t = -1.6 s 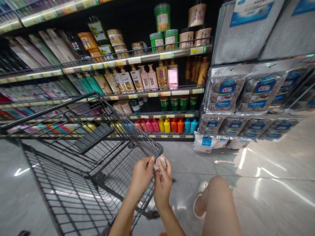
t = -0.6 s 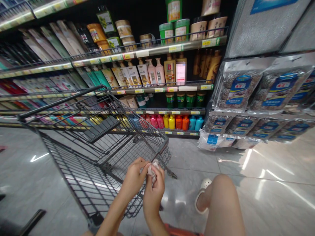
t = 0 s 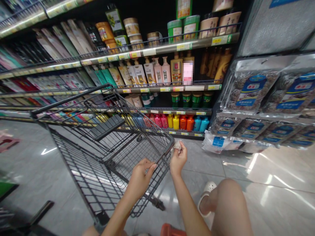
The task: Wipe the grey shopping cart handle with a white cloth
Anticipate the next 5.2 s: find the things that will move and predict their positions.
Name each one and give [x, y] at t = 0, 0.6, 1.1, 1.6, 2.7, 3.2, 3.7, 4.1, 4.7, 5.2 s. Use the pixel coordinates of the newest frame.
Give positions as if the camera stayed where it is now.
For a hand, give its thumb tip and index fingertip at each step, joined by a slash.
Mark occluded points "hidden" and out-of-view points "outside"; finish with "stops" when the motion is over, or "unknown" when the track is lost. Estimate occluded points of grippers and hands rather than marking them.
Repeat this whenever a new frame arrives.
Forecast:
grey wire shopping cart: [109, 151] [110, 150] [111, 144] [115, 135] [114, 134] [117, 131] stops
crumpled white cloth: [177, 146] [169, 158] [164, 160] [168, 141] [154, 169] [162, 155] [169, 143] [167, 144] [161, 158] [163, 157]
left hand: [156, 163]/[159, 172] [158, 161]/[157, 173] [161, 154]/[160, 165] [157, 150]/[155, 156] [152, 159]/[146, 170] [152, 159]/[146, 169] [153, 156]/[147, 168] stops
right hand: [177, 148]/[179, 142] [168, 162]/[170, 156] [161, 167]/[163, 159] [167, 143]/[167, 140] [153, 171]/[152, 167] [164, 155]/[163, 151] [171, 142]/[172, 138] [164, 152]/[166, 138] [159, 164]/[157, 158] [163, 160]/[165, 151]

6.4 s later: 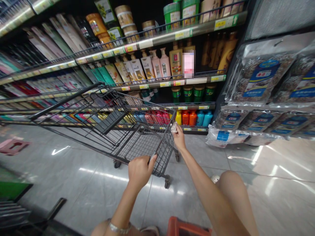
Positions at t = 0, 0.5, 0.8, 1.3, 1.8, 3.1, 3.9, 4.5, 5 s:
crumpled white cloth: [174, 128] [170, 140] [165, 154] [160, 165] [168, 138] [167, 150] [167, 150] [163, 169] [178, 133]
left hand: [155, 155]/[149, 167] [155, 155]/[149, 165] [156, 155]/[149, 165] [155, 156]/[150, 165] [157, 154]/[151, 164] [158, 154]/[152, 164] [161, 150]/[155, 159] [161, 150]/[154, 160] [160, 152]/[154, 162]
right hand: [173, 132]/[173, 124] [169, 145]/[168, 140] [164, 158]/[162, 154] [160, 167]/[158, 165] [167, 140]/[166, 134] [169, 152]/[164, 147] [169, 149]/[168, 148] [163, 172]/[160, 172] [180, 132]/[180, 129]

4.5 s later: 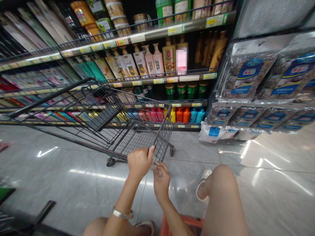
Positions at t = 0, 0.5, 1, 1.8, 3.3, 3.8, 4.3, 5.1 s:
crumpled white cloth: [156, 165] [171, 129] [166, 135] [157, 163] [167, 142] [167, 148] [167, 147] [176, 142]
left hand: [153, 146]/[147, 156] [153, 148]/[146, 159] [153, 147]/[147, 156] [152, 147]/[147, 156] [153, 149]/[148, 159] [154, 147]/[150, 157] [155, 147]/[151, 156] [157, 152]/[151, 163]
right hand: [156, 168]/[153, 167] [173, 129]/[173, 125] [165, 139]/[165, 133] [156, 166]/[155, 161] [166, 146]/[166, 139] [165, 152]/[165, 148] [167, 147]/[165, 144] [177, 142]/[180, 135]

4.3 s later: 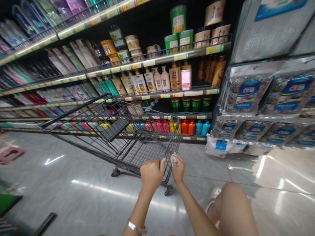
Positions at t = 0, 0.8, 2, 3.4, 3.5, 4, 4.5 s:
grey wire shopping cart: [122, 139] [125, 139] [126, 138] [120, 140] [119, 140] [116, 143] [118, 148]
crumpled white cloth: [174, 159] [183, 154] [176, 171] [175, 172] [174, 176] [173, 191] [177, 175]
left hand: [163, 158]/[158, 168] [164, 163]/[159, 174] [165, 163]/[159, 173] [164, 167]/[159, 176] [164, 167]/[159, 176] [160, 174]/[155, 184] [139, 189]/[139, 190]
right hand: [173, 159]/[171, 156] [183, 154]/[186, 147] [176, 176]/[174, 168] [173, 176]/[173, 171] [171, 179]/[171, 175] [171, 192]/[170, 190] [180, 176]/[177, 171]

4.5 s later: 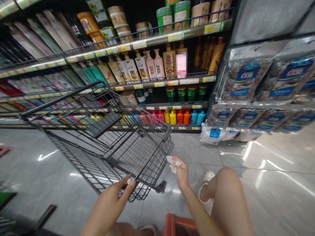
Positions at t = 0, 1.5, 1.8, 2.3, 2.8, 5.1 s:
grey wire shopping cart: [108, 141] [110, 146] [105, 150] [106, 152] [106, 150] hidden
crumpled white cloth: [172, 163] [162, 144] [159, 154] [157, 172] [147, 161] [145, 131]
left hand: [134, 180]/[134, 181] [152, 165]/[147, 172] [143, 177]/[139, 185] [133, 192]/[134, 195] [137, 191]/[138, 202] unknown
right hand: [175, 165]/[172, 160] [164, 147]/[159, 144] [161, 159]/[157, 155] [158, 178]/[154, 173] [149, 164]/[143, 161] [149, 132]/[143, 128]

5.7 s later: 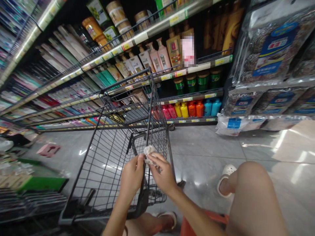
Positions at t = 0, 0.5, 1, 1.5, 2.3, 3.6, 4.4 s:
crumpled white cloth: [150, 155] [148, 181] [153, 144] [153, 138] [153, 205] [157, 136] [159, 164]
left hand: [143, 155]/[147, 163] [146, 150]/[149, 156] [146, 151]/[149, 157] [146, 150]/[149, 153] [147, 150]/[149, 152] [149, 152]/[147, 162] [149, 151]/[146, 160]
right hand: [152, 165]/[146, 156] [151, 189]/[143, 174] [158, 145]/[154, 140] [153, 146]/[148, 136] [156, 210]/[144, 206] [158, 138]/[155, 135] [158, 170]/[154, 166]

